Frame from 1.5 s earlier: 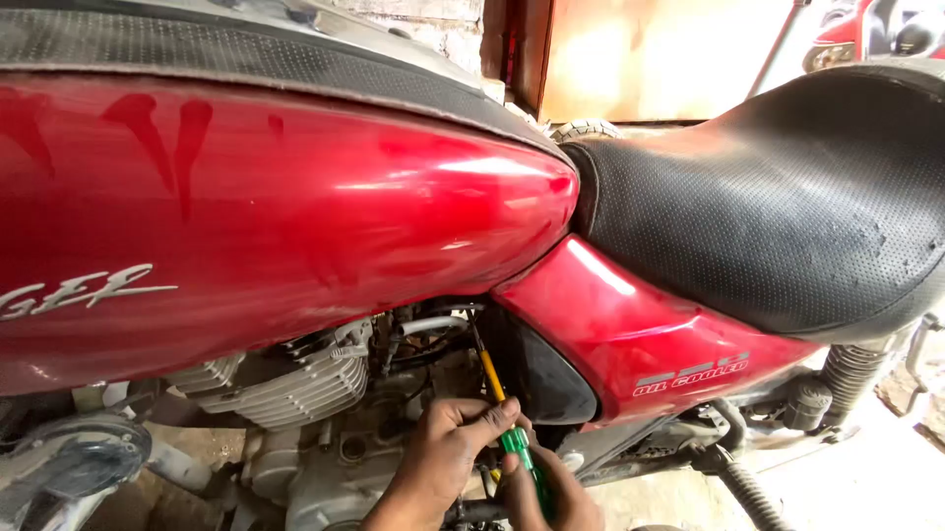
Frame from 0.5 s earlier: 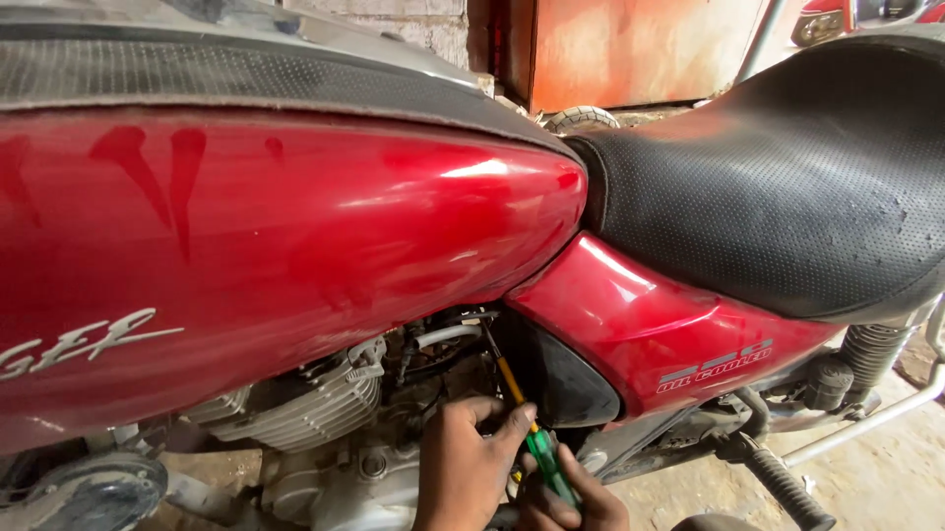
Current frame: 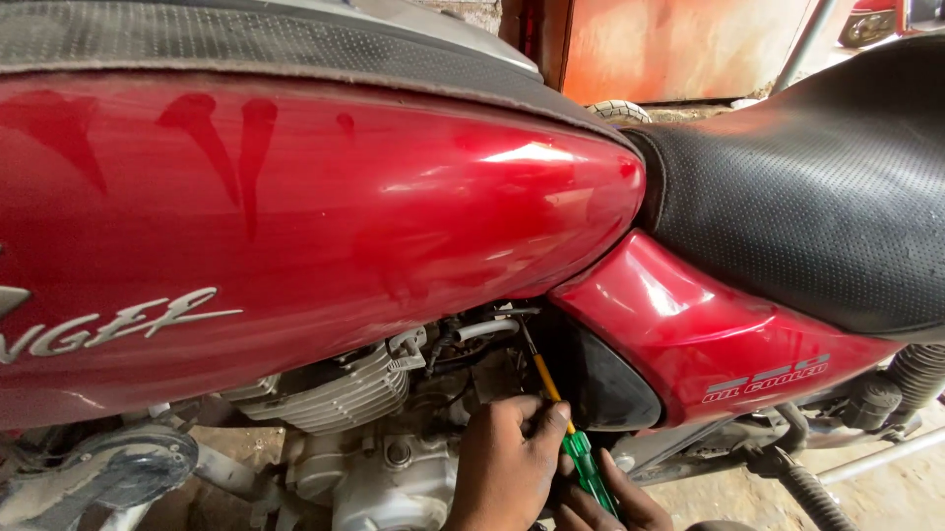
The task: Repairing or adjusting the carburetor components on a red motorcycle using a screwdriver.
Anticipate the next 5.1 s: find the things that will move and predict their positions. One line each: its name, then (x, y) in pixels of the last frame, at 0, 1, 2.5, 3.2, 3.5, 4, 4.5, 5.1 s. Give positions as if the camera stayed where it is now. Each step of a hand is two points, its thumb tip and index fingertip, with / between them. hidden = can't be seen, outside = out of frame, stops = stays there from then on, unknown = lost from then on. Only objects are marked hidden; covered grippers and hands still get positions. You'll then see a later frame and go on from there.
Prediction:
screwdriver with green handle and yellow shaft: (563, 414) (566, 428) (583, 426) (569, 418) stops
left hand: (565, 401)/(557, 431) (567, 403)/(554, 423) (575, 401)/(562, 425) (559, 395)/(553, 429) (557, 392)/(554, 432) (557, 396)/(556, 408) (561, 403)/(553, 391) (567, 405)/(559, 374)
right hand: (597, 465)/(567, 465) (575, 481)/(579, 464) (599, 472)/(619, 453) (592, 465)/(573, 465) (601, 459)/(566, 466) (602, 453)/(587, 439) (597, 455)/(571, 451) (597, 459)/(580, 473)

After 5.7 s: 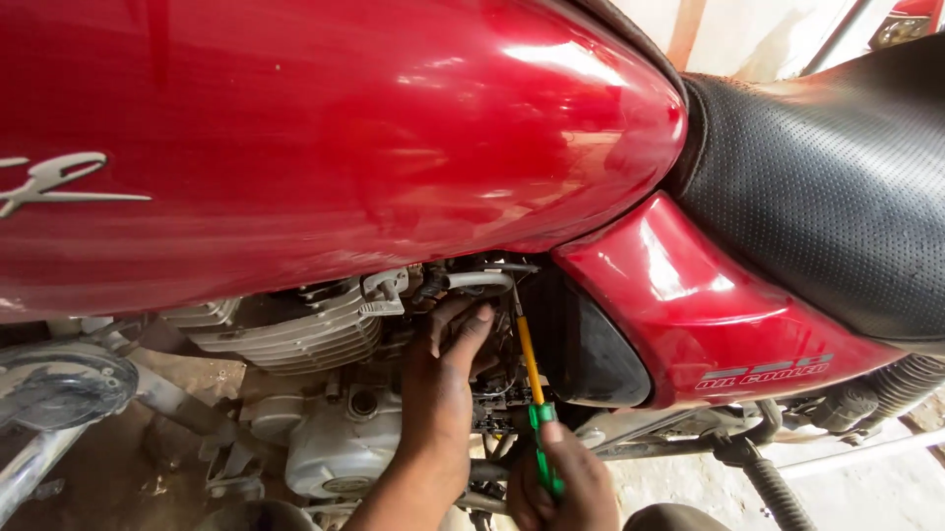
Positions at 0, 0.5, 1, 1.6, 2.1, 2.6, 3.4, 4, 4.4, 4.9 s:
screwdriver with green handle and yellow shaft: (536, 391) (520, 396) (527, 394) (539, 391) (540, 385) (558, 391) (528, 388) (508, 426) (552, 392) (544, 396)
black cable with metal end: hidden hidden hidden hidden hidden hidden hidden hidden (465, 374) (478, 342)
left hand: (487, 314)/(483, 302) (476, 306)/(473, 286) (496, 280)/(495, 262) (486, 277)/(453, 272) (496, 302)/(464, 275) (492, 308)/(493, 289) (458, 320)/(464, 292) (439, 317)/(447, 324) (423, 318)/(433, 356) (471, 325)/(481, 333)
right hand: (546, 432)/(535, 413) (520, 429)/(520, 414) (526, 423)/(518, 416) (537, 424)/(563, 400) (547, 429)/(559, 381) (549, 427)/(583, 364) (522, 417)/(513, 391) (497, 448)/(494, 459) (502, 366)/(489, 365) (501, 375)/(478, 375)

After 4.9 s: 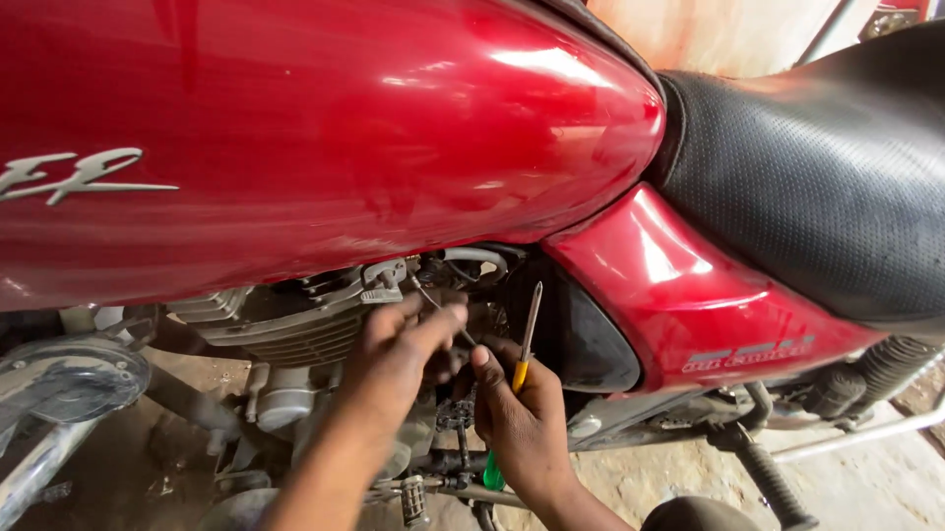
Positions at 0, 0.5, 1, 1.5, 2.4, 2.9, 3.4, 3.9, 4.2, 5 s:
screwdriver with green handle and yellow shaft: (518, 379) (509, 356) (470, 396) (511, 345) (497, 346) (476, 346) (459, 344) (448, 339) (453, 359) (483, 362)
black cable with metal end: (455, 324) (460, 322) (457, 322) (454, 321) (448, 292) hidden hidden hidden hidden hidden
left hand: (448, 307)/(458, 315) (462, 303)/(464, 308) (431, 288)/(422, 306) (445, 311)/(450, 310) (440, 291)/(434, 286) (428, 286)/(423, 289) (423, 281)/(421, 289) (420, 280)/(423, 305) (428, 281)/(424, 296) (443, 285)/(438, 294)
right hand: (477, 357)/(456, 358) (476, 330)/(457, 359) (438, 394)/(442, 404) (471, 317)/(466, 330) (467, 317)/(464, 283) (448, 325)/(449, 283) (445, 334)/(442, 280) (428, 336)/(432, 266) (436, 341)/(450, 281) (454, 353)/(472, 278)

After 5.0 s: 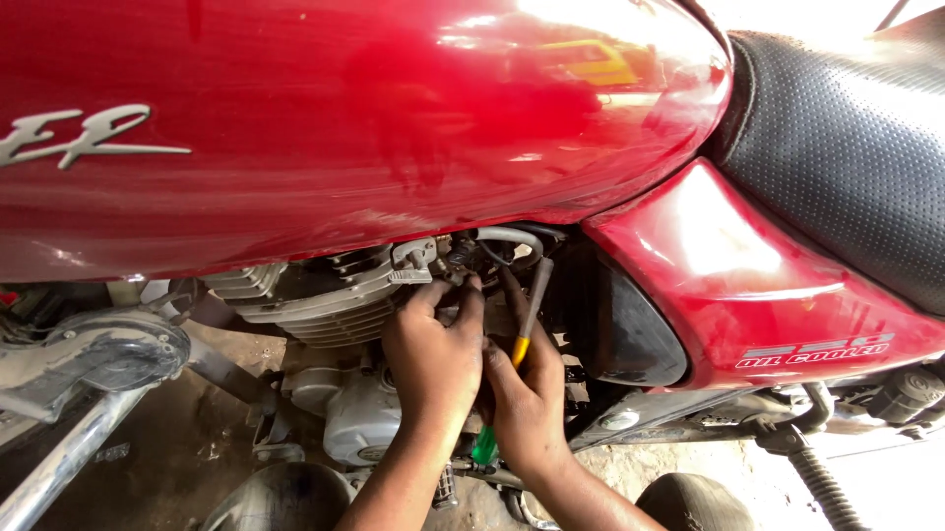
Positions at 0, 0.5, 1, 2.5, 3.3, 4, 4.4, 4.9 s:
screwdriver with green handle and yellow shaft: (515, 361) (525, 379) (517, 386) (500, 369) (498, 370) (508, 364) (521, 357) (515, 367)
left hand: (475, 281)/(470, 290) (469, 280)/(471, 283) (477, 286)/(483, 300) (486, 272)/(487, 264) (484, 267)/(483, 235) (490, 250)/(497, 244) (470, 252)/(479, 241) (482, 251)/(484, 239)
right hand: (485, 351)/(505, 274) (515, 345)/(504, 270) (514, 365)/(454, 269) (484, 352)/(471, 285) (495, 336)/(466, 285) (503, 335)/(464, 350) (507, 328)/(478, 333) (504, 366)/(480, 294)

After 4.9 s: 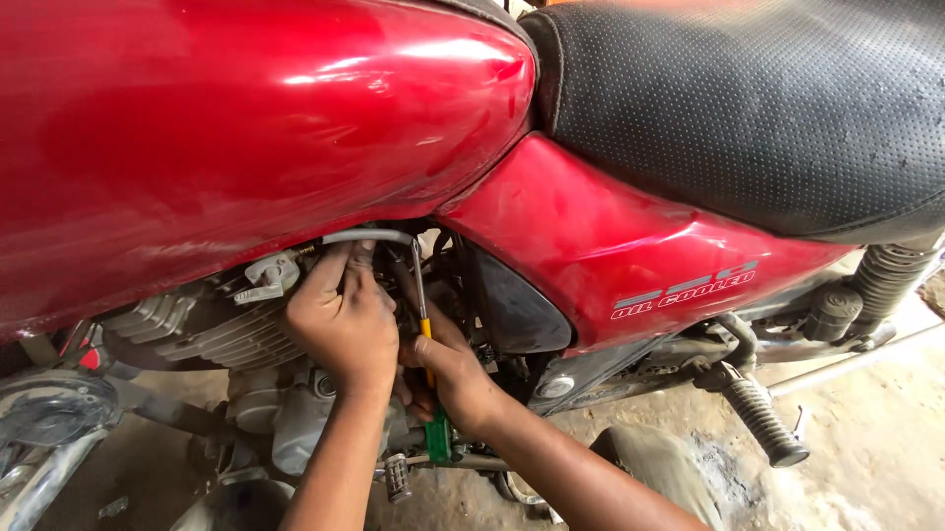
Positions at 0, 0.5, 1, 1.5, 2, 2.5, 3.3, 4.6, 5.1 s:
screwdriver with green handle and yellow shaft: (428, 350) (427, 346) (427, 340) (425, 347) (419, 358) (409, 355) (384, 382) stops
left hand: (365, 239)/(367, 227) (391, 247)/(388, 235) (381, 246)/(377, 243) (272, 326)/(268, 319) (192, 346)/(264, 346) (357, 328)/(357, 312) (358, 289)/(368, 286) (379, 284)/(382, 314) (380, 277)/(380, 306)
right hand: (409, 350)/(390, 282) (400, 349)/(392, 279) (397, 341)/(392, 282) (403, 362)/(405, 272) (397, 378)/(393, 286) (384, 379)/(383, 284) (385, 355)/(375, 332) (380, 359)/(362, 361) (388, 344)/(362, 342)

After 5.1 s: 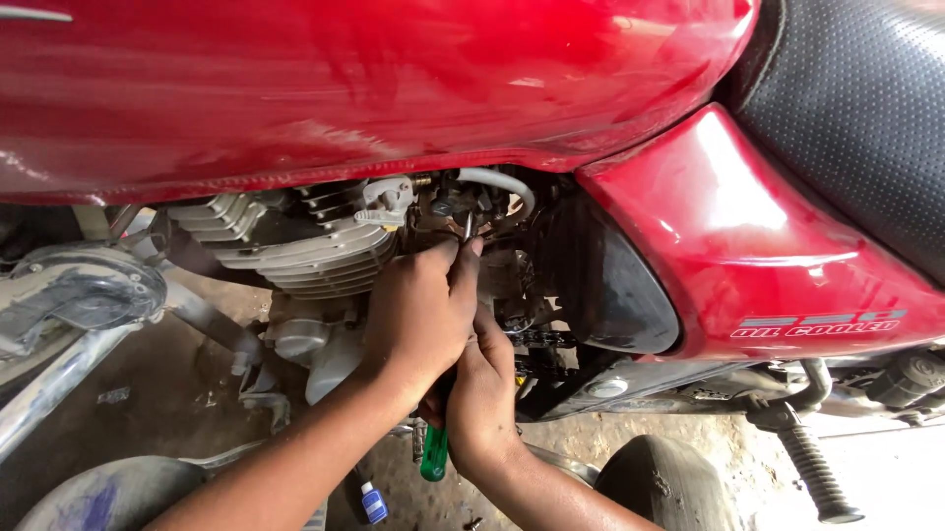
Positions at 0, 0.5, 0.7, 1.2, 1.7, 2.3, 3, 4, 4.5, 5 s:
screwdriver with green handle and yellow shaft: (450, 348) (453, 353) (452, 352) (444, 350) (457, 330) (487, 338) (475, 317) (475, 253) (499, 240) (491, 210)
left hand: (480, 243)/(468, 273) (473, 249)/(467, 278) (476, 241)/(468, 272) (479, 219)/(479, 245) (472, 215)/(467, 234) (522, 206)/(499, 191) (370, 264)/(395, 255) (396, 210)/(379, 220) (467, 174)/(450, 166) (481, 156)/(460, 144)
right hand: (463, 314)/(433, 305) (466, 328)/(438, 317) (467, 319)/(437, 315) (460, 288)/(427, 293) (461, 297)/(438, 292) (467, 326)/(472, 293) (440, 311)/(501, 212) (453, 215)/(438, 207) (477, 188)/(468, 181) (484, 155)/(464, 159)

